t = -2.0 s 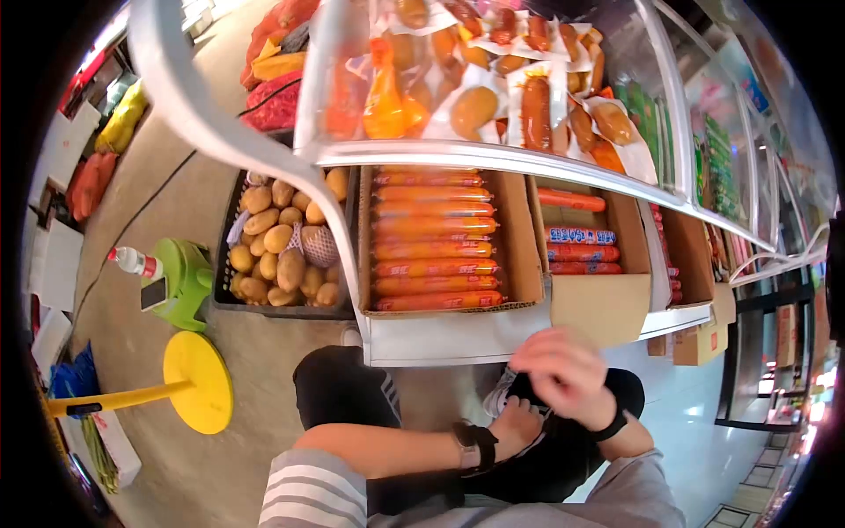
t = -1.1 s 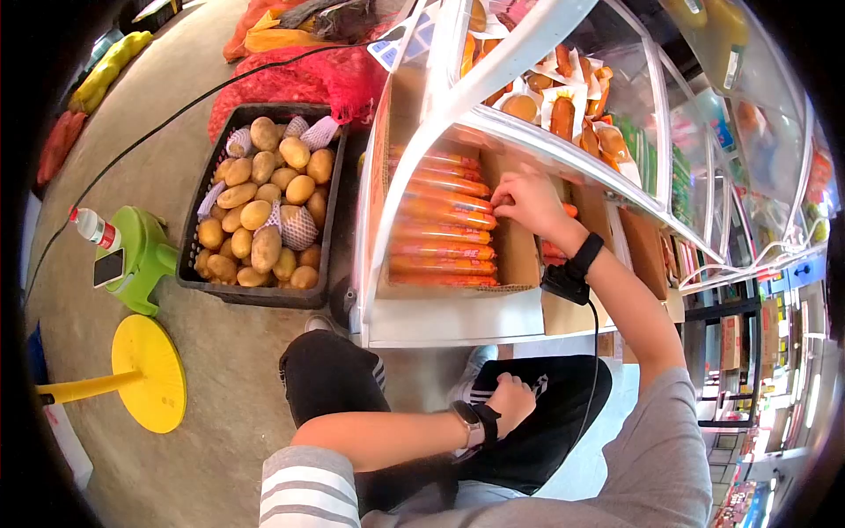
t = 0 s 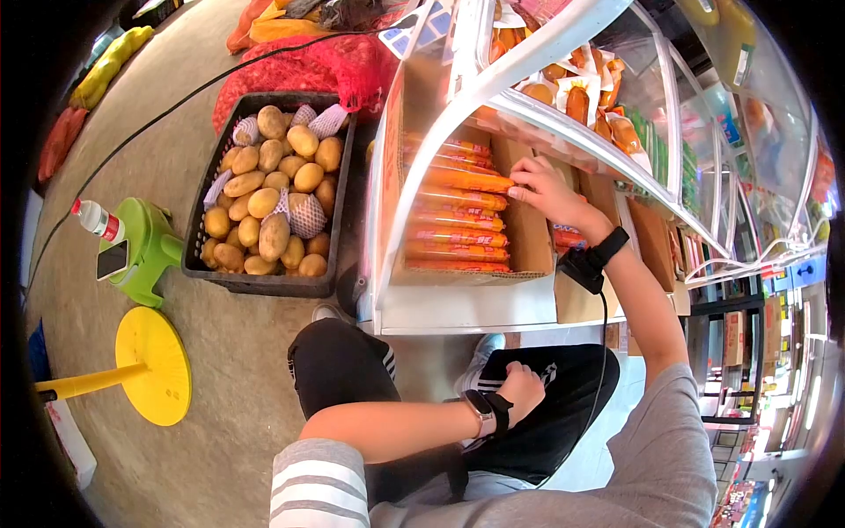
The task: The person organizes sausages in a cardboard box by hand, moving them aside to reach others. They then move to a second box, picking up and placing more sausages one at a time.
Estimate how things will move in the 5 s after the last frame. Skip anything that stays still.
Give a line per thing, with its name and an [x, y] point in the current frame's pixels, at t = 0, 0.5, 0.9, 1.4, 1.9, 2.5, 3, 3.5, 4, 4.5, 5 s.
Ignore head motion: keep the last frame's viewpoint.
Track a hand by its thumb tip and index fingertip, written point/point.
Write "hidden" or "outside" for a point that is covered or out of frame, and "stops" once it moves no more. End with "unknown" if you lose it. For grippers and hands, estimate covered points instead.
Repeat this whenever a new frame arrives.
left hand: [525, 387]/[519, 385] [525, 386]/[519, 385] [524, 387]/[519, 385] [523, 388]/[519, 385] [522, 389]/[518, 384] [521, 389]/[517, 385] [523, 388]/[520, 384] [523, 388]/[520, 384] [523, 385]/[519, 382] [481, 373]/[487, 359] [497, 374]/[505, 361]
right hand: [509, 192]/[512, 185] [510, 180]/[521, 195] [503, 206]/[511, 197] [516, 213]/[521, 211] [512, 216]/[519, 210] [511, 216]/[511, 203] [516, 189]/[517, 188] [514, 201]/[517, 200] [551, 243]/[554, 245] [488, 372]/[476, 368] [478, 375]/[462, 371]

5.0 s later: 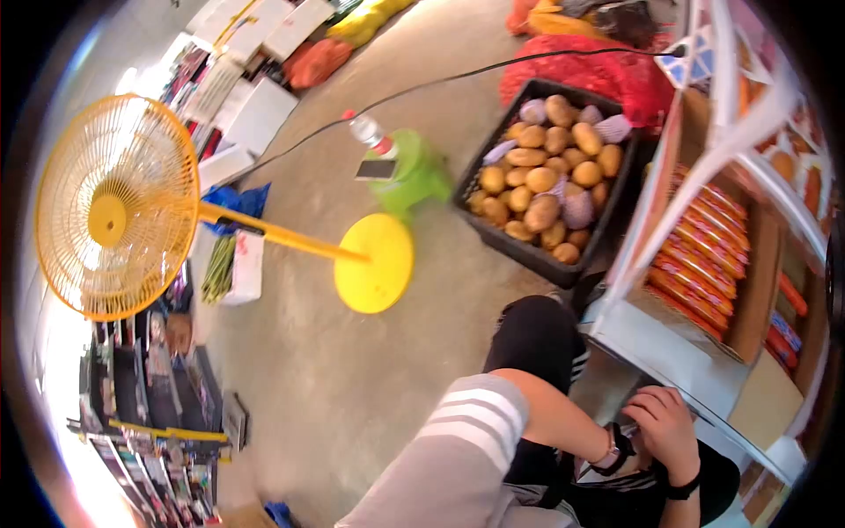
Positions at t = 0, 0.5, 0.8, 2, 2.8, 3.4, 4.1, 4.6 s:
left hand: [651, 441]/[665, 434] [672, 451]/[685, 441] [670, 457]/[683, 447] [666, 469]/[676, 461] [635, 457]/[643, 448] [615, 449]/[623, 441] [623, 449]/[628, 433] [624, 456]/[631, 439]
right hand: [638, 422]/[630, 410] [635, 402]/[630, 391] [647, 401]/[639, 390] [658, 402]/[649, 392] [630, 428]/[628, 411] [671, 455]/[677, 443] [751, 430]/[757, 427] [747, 423]/[756, 412]

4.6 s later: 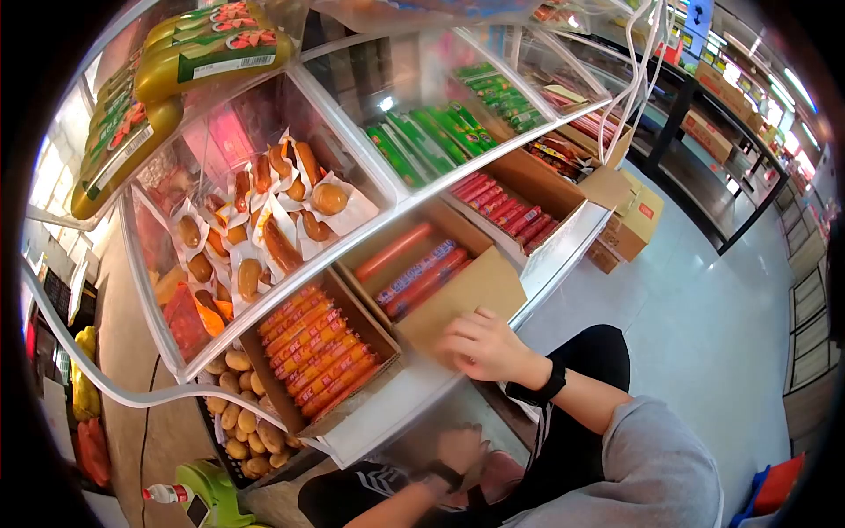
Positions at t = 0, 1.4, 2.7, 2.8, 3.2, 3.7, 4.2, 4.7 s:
left hand: [487, 445]/[474, 436] [486, 427]/[477, 420] unknown
right hand: [456, 350]/[440, 346] [451, 338]/[438, 313] unknown

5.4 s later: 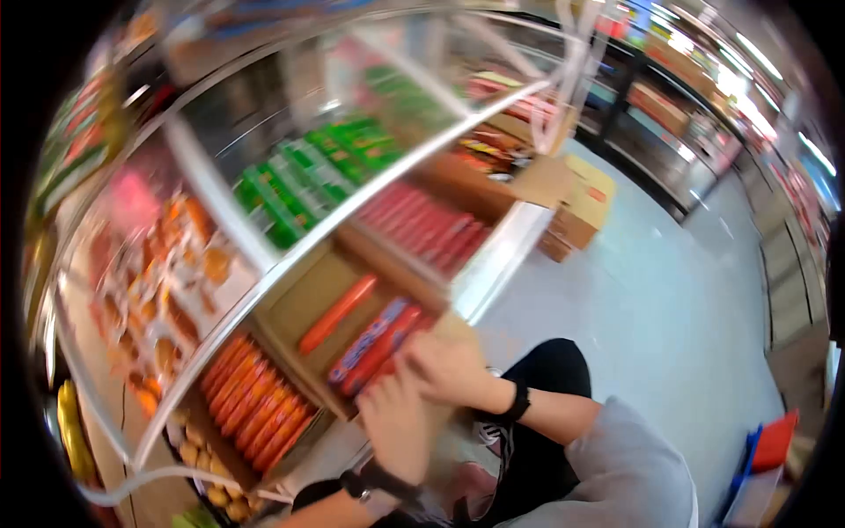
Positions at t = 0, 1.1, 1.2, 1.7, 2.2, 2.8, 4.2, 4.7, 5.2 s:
open cardboard box with front flap and a few large sausages: [354, 330] [357, 327] [357, 331] [351, 330] [355, 333] [356, 343] [362, 343] [367, 342] [372, 341]
left hand: [403, 395]/[390, 352] [410, 413]/[389, 360] [411, 408]/[392, 362] [432, 410]/[395, 362] [432, 417]/[397, 369] [433, 409]/[412, 388] [397, 426]/[396, 421] unknown
right hand: [404, 369]/[410, 353] [397, 372]/[403, 356] [399, 375]/[402, 355] [417, 380]/[403, 351] [417, 381]/[409, 358] stops

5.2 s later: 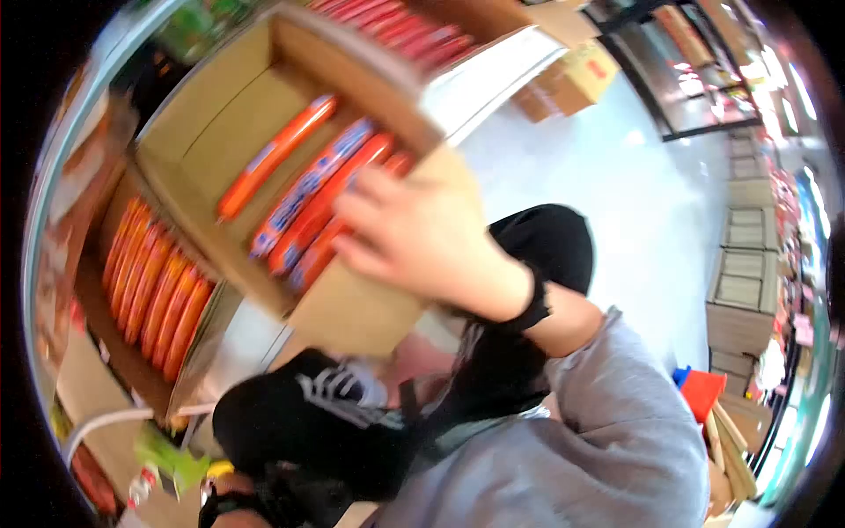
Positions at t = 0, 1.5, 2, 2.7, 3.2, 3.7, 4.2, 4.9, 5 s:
open cardboard box with front flap and a few large sausages: [293, 172] [273, 187] [282, 195] [283, 187] [274, 184] [262, 175] stops
right hand: [342, 243]/[359, 216] [342, 237]/[356, 209] [345, 238]/[360, 209] [353, 250]/[355, 229] [363, 268]/[347, 216] [353, 215]/[349, 168] [351, 221]/[343, 179] stops

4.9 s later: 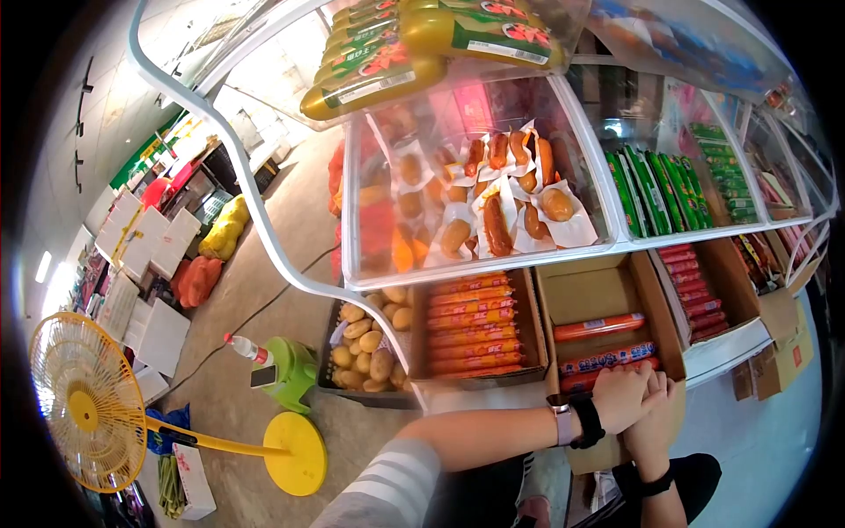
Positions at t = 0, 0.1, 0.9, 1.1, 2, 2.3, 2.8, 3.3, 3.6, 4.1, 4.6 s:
left hand: [656, 393]/[638, 372] [655, 394]/[638, 373] [652, 394]/[638, 370] [652, 394]/[638, 371] [653, 393]/[637, 372] [656, 393]/[638, 373] [659, 390]/[636, 376] [618, 424]/[626, 402] [622, 415]/[620, 402] [632, 418]/[629, 404] [630, 404]/[628, 404]
right hand: [622, 392]/[631, 371] [622, 392]/[631, 370] [624, 390]/[632, 372] [623, 390]/[632, 373] [623, 390]/[632, 372] [623, 394]/[632, 371] [624, 397]/[631, 374] [681, 402]/[687, 380] [685, 400]/[688, 378] [660, 374]/[658, 353] [660, 397]/[653, 380]

